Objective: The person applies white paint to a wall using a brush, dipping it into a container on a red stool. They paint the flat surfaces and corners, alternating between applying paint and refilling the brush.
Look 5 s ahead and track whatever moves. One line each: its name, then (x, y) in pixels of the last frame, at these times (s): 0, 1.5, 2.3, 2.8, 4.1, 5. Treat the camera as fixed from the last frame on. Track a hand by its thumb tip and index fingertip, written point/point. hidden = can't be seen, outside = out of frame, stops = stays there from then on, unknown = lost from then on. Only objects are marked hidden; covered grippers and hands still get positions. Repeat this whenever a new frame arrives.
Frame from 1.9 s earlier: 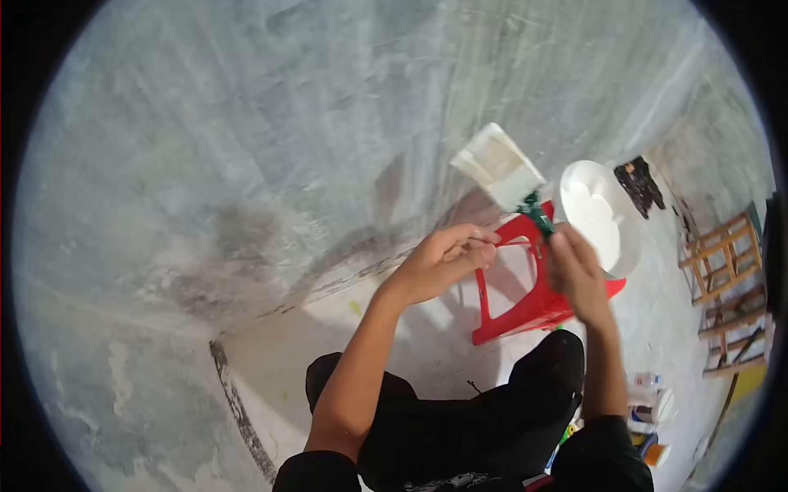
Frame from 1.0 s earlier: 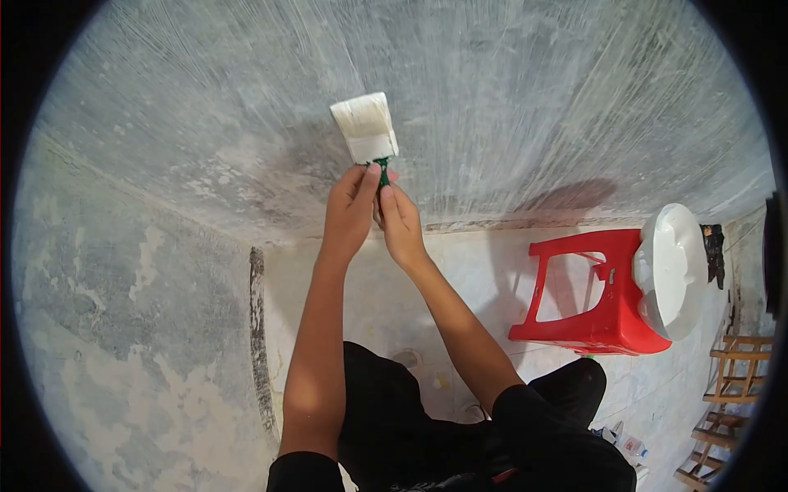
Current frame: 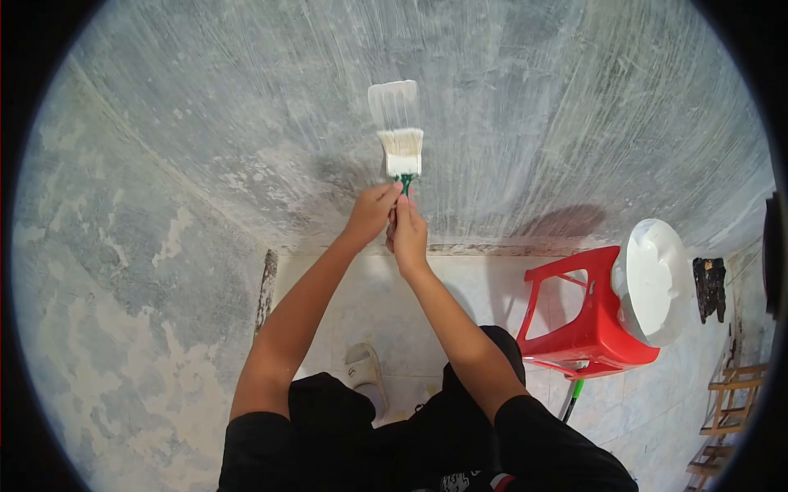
green-handled paintbrush: (404, 173) (397, 152) (407, 196) (360, 98) (322, 104) (377, 233)
left hand: (398, 181)/(409, 197) (395, 165)/(401, 184) (404, 201)/(404, 217) (352, 112)/(367, 124) (322, 115)/(339, 124) (377, 233)/(376, 244)
right hand: (405, 197)/(391, 220) (402, 181)/(395, 208) (400, 214)/(396, 229) (359, 136)/(353, 168) (325, 137)/(327, 168) (371, 241)/(365, 256)

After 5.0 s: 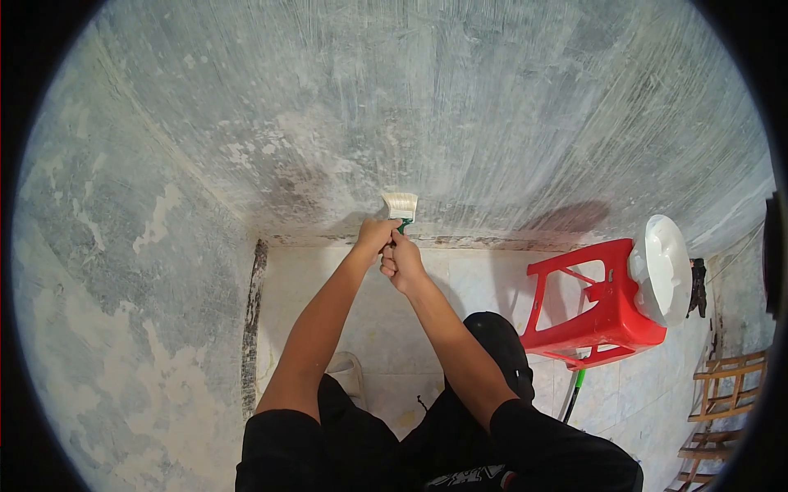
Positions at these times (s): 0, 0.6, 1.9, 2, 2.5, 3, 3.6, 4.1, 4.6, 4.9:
green-handled paintbrush: (401, 219) (403, 81) (429, 137) (420, 156) (425, 216) (465, 126) (545, 100) (556, 139) (554, 171) (567, 8)
left hand: (398, 219)/(396, 232) (397, 92)/(408, 112) (434, 146)/(435, 165) (421, 163)/(422, 181) (422, 218)/(418, 234) (466, 132)/(464, 162) (542, 110)/(533, 126) (557, 146)/(540, 168) (552, 185)/(548, 212) (566, 15)/(557, 57)
right hand: (396, 227)/(391, 242) (409, 117)/(396, 154) (436, 173)/(430, 205) (428, 182)/(419, 213) (415, 229)/(414, 245) (466, 161)/(460, 187) (563, 148)/(534, 186) (559, 166)/(543, 192) (560, 210)/(537, 240) (558, 53)/(527, 87)

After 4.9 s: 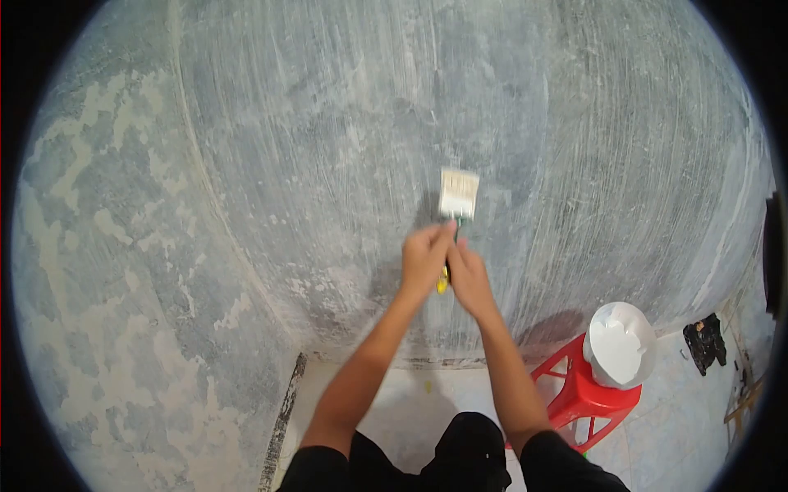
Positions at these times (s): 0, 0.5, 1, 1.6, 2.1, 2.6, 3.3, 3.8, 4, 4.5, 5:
green-handled paintbrush: (457, 215) (404, 74) (419, 227) (390, 66) (351, 121) (380, 275) (446, 289) (404, 124) (391, 12) (401, 108) (414, 190)
left hand: (450, 225)/(453, 245) (408, 80)/(413, 96) (424, 229)/(428, 247) (408, 65)/(414, 91) (352, 124)/(367, 133) (381, 274)/(394, 280) (447, 300)/(455, 305) (407, 137)/(407, 162) (399, 19)/(404, 37) (413, 109)/(408, 129) (417, 197)/(418, 227)
right hand: (450, 245)/(442, 263) (409, 91)/(404, 112) (428, 242)/(423, 264) (409, 114)/(420, 76) (352, 161)/(353, 157) (381, 300)/(385, 298) (456, 307)/(445, 314) (413, 151)/(401, 161) (400, 31)/(405, 46) (408, 116)/(411, 140) (415, 212)/(409, 234)

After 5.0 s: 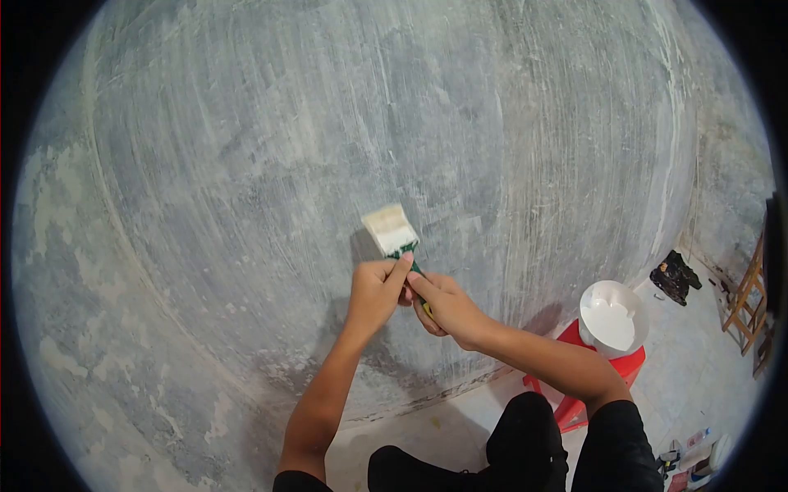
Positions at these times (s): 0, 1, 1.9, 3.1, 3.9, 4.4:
green-handled paintbrush: (401, 247) (419, 165) (428, 61) (466, 80) outside (356, 99)
left hand: (407, 254)/(413, 285) (422, 165)/(420, 204) (433, 55)/(441, 81) (473, 71)/(474, 100) outside (353, 90)/(361, 113)
right hand: (413, 273)/(412, 298) (433, 164)/(420, 191) (444, 65)/(431, 85) (482, 93)/(473, 106) outside (362, 111)/(353, 134)

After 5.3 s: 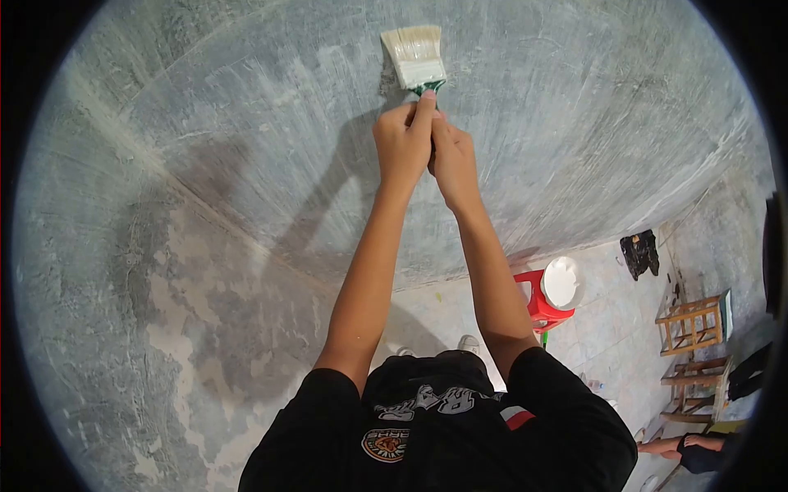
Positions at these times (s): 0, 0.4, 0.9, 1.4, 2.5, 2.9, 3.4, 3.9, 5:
green-handled paintbrush: (425, 82) (428, 200) (425, 266) (362, 73) (346, 142) (343, 134) (382, 259) (313, 124) (358, 243)
left hand: (431, 94)/(432, 124) (433, 207)/(430, 225) (428, 268)/(429, 280) (364, 89)/(383, 118) (346, 157)/(360, 183) (345, 144)/(349, 173) (384, 259)/(390, 273) (321, 139)/(337, 137) (361, 252)/(375, 269)
right hand: (437, 120)/(419, 139) (432, 223)/(423, 231) (427, 275)/(423, 285) (371, 120)/(362, 123) (354, 186)/(353, 173) (348, 167)/(350, 163) (385, 269)/(385, 277) (328, 179)/(336, 155) (363, 271)/(363, 262)

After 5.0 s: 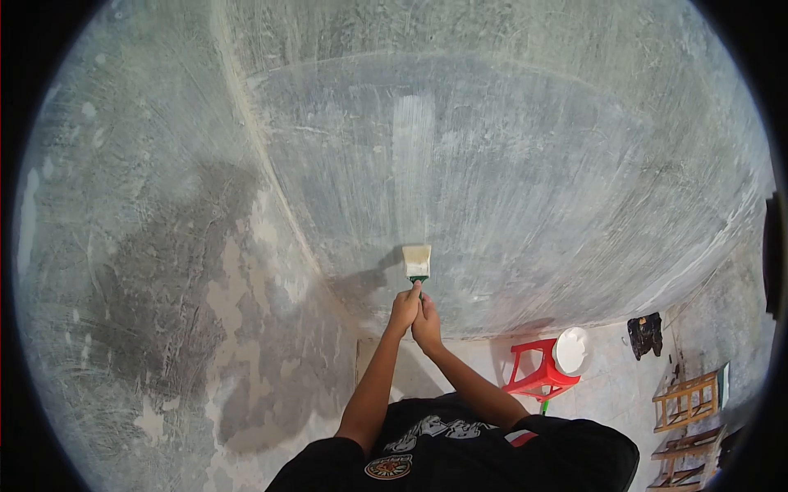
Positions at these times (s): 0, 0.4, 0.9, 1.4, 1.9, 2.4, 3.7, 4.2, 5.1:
green-handled paintbrush: (417, 274) (414, 113) (413, 263) (416, 208) (425, 221) (440, 255) (436, 179) (397, 254) (412, 192)
left hand: (419, 282)/(425, 302) (417, 123)/(433, 154) (415, 268)/(416, 291) (416, 219)/(428, 247) (427, 227)/(429, 253) (441, 262)/(447, 287) (439, 189)/(451, 220) (399, 259)/(401, 280) (417, 199)/(423, 227)
right hand: (420, 299)/(418, 293) (414, 154)/(407, 163) (414, 284)/(411, 291) (419, 246)/(414, 237) (427, 248)/(424, 248) (441, 284)/(436, 281) (440, 218)/(431, 225) (398, 276)/(394, 278) (417, 221)/(412, 230)

